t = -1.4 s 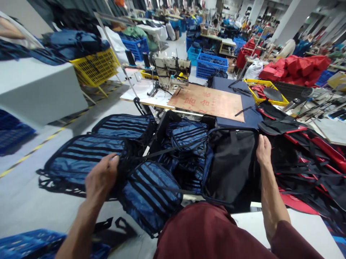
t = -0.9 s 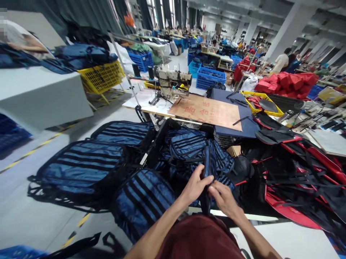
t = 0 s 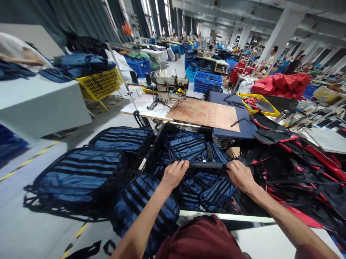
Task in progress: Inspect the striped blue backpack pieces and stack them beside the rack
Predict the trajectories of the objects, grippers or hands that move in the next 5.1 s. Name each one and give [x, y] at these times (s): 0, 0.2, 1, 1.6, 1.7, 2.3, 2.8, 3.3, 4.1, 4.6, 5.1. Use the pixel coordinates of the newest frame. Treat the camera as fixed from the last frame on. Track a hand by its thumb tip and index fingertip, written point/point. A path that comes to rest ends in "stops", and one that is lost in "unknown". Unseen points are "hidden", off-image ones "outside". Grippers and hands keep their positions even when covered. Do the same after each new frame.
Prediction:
striped blue backpack piece: [207, 170] [212, 162] [232, 177] [216, 185] [213, 190] [201, 191] [92, 211] [114, 220] [143, 207] [143, 198] [143, 197]
left hand: [183, 164]/[187, 162] [184, 160]/[188, 158] [187, 210]/[186, 209] [174, 176]/[183, 174] [184, 182]/[195, 182] [168, 209]/[169, 202] [45, 190]/[44, 191] [83, 215]/[82, 219] [130, 224]/[134, 226] [129, 211]/[127, 219] [141, 213]/[130, 220]
right hand: [228, 168]/[227, 170] [234, 159]/[234, 163] [257, 150]/[253, 142] [228, 182]/[226, 175] [219, 184]/[217, 179] [232, 169]/[232, 167] [162, 167]/[176, 174] [140, 176]/[149, 182] [155, 186]/[158, 185] [158, 185]/[163, 181] [160, 184]/[164, 183]

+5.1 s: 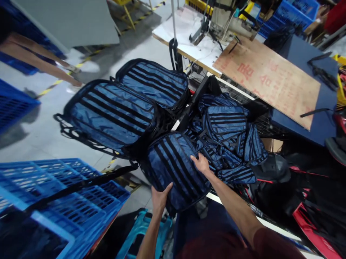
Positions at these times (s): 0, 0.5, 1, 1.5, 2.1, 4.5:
striped blue backpack piece: hidden hidden [220, 128] [264, 166] [285, 218] [320, 249]
left hand: [171, 180]/[159, 179] [161, 187]/[146, 189] [175, 194]/[165, 192] [292, 205]/[275, 188] [315, 200]/[278, 182] outside
right hand: [191, 156]/[194, 156] [215, 133]/[212, 136] [235, 130]/[234, 132] [270, 187]/[272, 191] [289, 227]/[277, 225] outside

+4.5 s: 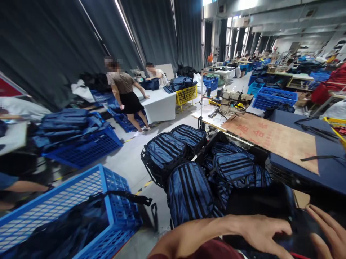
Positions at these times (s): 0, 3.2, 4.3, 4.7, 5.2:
striped blue backpack piece: [265, 212] [222, 193] [188, 190] stops
left hand: outside/[284, 245] [186, 156]/[184, 158] [196, 202]/[196, 191] [196, 199]/[196, 190] [219, 189]/[217, 182]

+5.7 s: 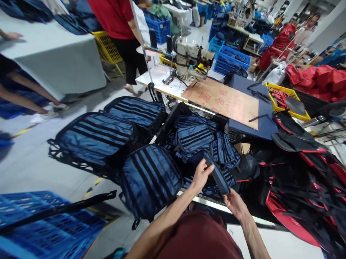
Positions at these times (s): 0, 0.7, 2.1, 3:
striped blue backpack piece: [214, 174] [214, 168] [241, 171] [228, 180]
left hand: [216, 165]/[213, 165] [204, 143]/[200, 140] [154, 157]/[148, 150] [236, 191]/[231, 183]
right hand: [225, 187]/[227, 188] [226, 184]/[225, 188] [256, 162]/[257, 168] [229, 202]/[229, 195]

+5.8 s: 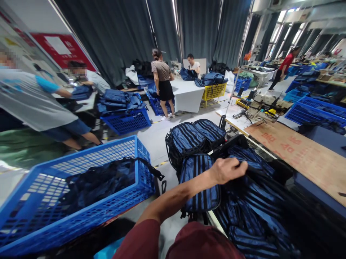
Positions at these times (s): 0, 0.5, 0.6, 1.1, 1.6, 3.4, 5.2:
striped blue backpack piece: [281, 209] [287, 226] [283, 229] [247, 168] [202, 169] [201, 179] [201, 179]
striped blue backpack piece: hidden hidden hidden hidden hidden [256, 181] outside
left hand: [242, 169]/[247, 168] [250, 219]/[241, 205] [235, 223]/[233, 210] [207, 133]/[204, 131] [188, 139]/[187, 135] [269, 195]/[268, 196] [217, 155]/[211, 154]

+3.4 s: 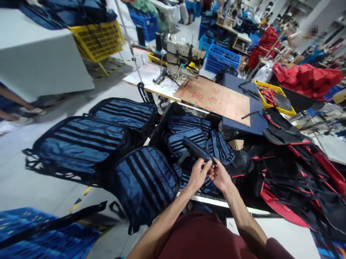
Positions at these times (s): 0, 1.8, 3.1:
striped blue backpack piece: [198, 155] [255, 178] [217, 199]
left hand: [210, 162]/[210, 161] [144, 156]/[136, 159] [198, 185]/[195, 185]
right hand: [214, 157]/[212, 168] [282, 140]/[282, 151] [237, 210]/[240, 201]

